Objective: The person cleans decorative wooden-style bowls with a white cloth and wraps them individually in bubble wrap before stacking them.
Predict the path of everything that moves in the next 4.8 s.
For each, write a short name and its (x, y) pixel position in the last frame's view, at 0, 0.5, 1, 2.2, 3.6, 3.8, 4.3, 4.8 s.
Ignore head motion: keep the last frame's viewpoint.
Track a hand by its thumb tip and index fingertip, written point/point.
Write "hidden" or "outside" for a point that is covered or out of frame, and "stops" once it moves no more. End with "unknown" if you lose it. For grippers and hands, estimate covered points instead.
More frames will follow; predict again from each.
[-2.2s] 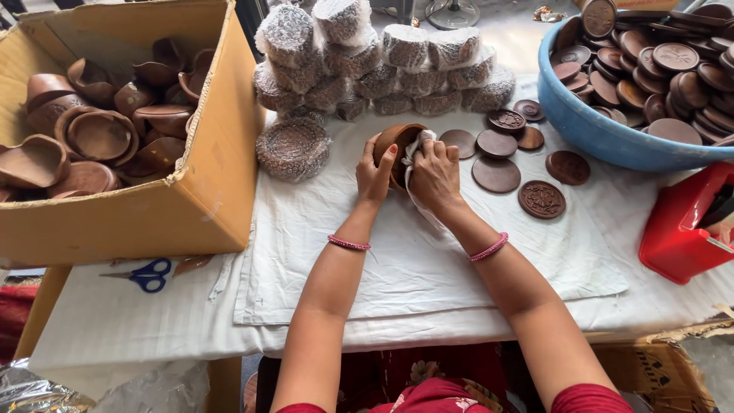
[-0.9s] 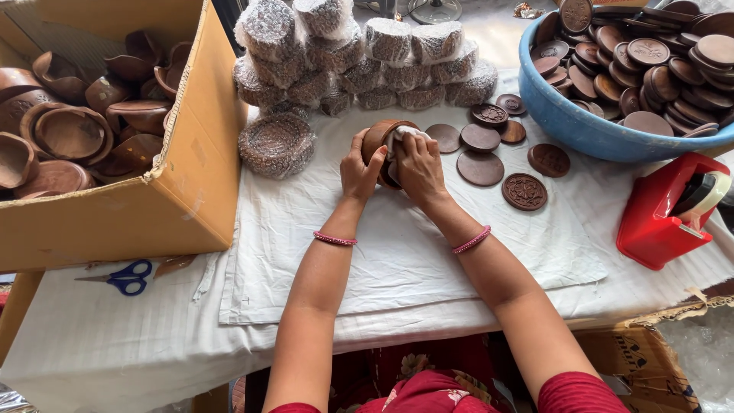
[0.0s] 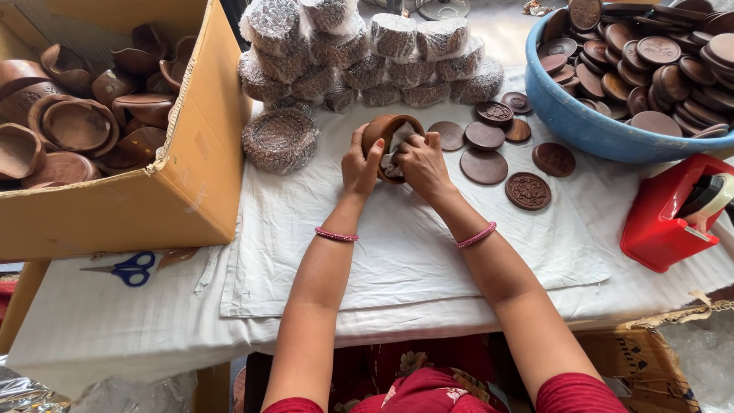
round brown wooden bowl: (391, 145) (392, 141) (384, 127) (390, 152) (400, 154) (393, 163) (402, 166) (405, 167)
white wiping cloth: (399, 147) (416, 136) (398, 162) (419, 130) (420, 153) (411, 123) (425, 175) (415, 189)
left hand: (378, 140)/(368, 125) (389, 144)/(371, 122) (371, 137)/(353, 113) (367, 136)/(386, 129) (367, 143)/(387, 150) (362, 143)/(389, 146) (380, 151)/(382, 165) (410, 146)/(409, 150)
right hand: (401, 162)/(397, 162) (402, 157)/(401, 137) (406, 156)/(403, 161) (403, 147)/(415, 106) (421, 130)/(418, 121) (382, 163)/(386, 146) (417, 133)/(414, 130) (404, 133)/(411, 141)

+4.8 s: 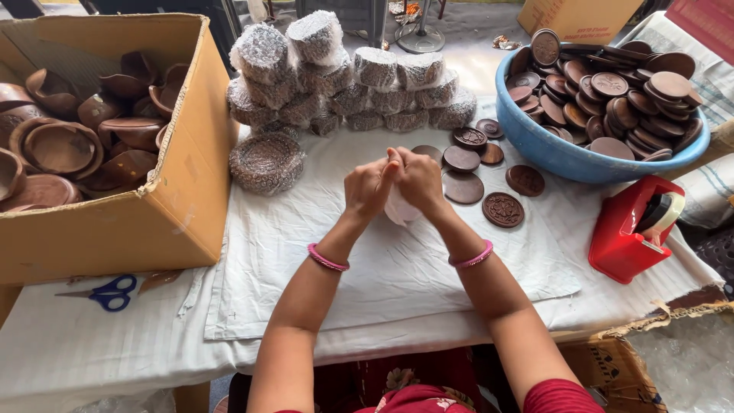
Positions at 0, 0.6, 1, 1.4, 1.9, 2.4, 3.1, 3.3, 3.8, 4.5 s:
round brown wooden bowl: (391, 184) (392, 163) (395, 178) (401, 179) (375, 152) (398, 142) (374, 167) (376, 174) (376, 169) (369, 165)
white wiping cloth: (400, 204) (405, 206) (419, 197) (420, 199) (390, 212) (389, 200) (396, 191) (399, 193) (386, 161) (405, 179)
left hand: (396, 162)/(394, 167) (327, 150)/(351, 163) (379, 166)/(376, 170) (367, 167)/(381, 174) (317, 156)/(353, 140) (365, 149)/(391, 149) (343, 158)/(379, 154) (351, 161)/(385, 158) (343, 157)/(376, 148) (338, 161)/(359, 151)
right hand: (389, 151)/(396, 159) (431, 124)/(404, 138) (413, 136)/(411, 154) (440, 124)/(425, 144) (399, 168)/(381, 163) (378, 171)/(384, 163) (412, 148)/(417, 154) (396, 160)/(404, 156) (364, 214)/(373, 163) (405, 153)/(409, 157)

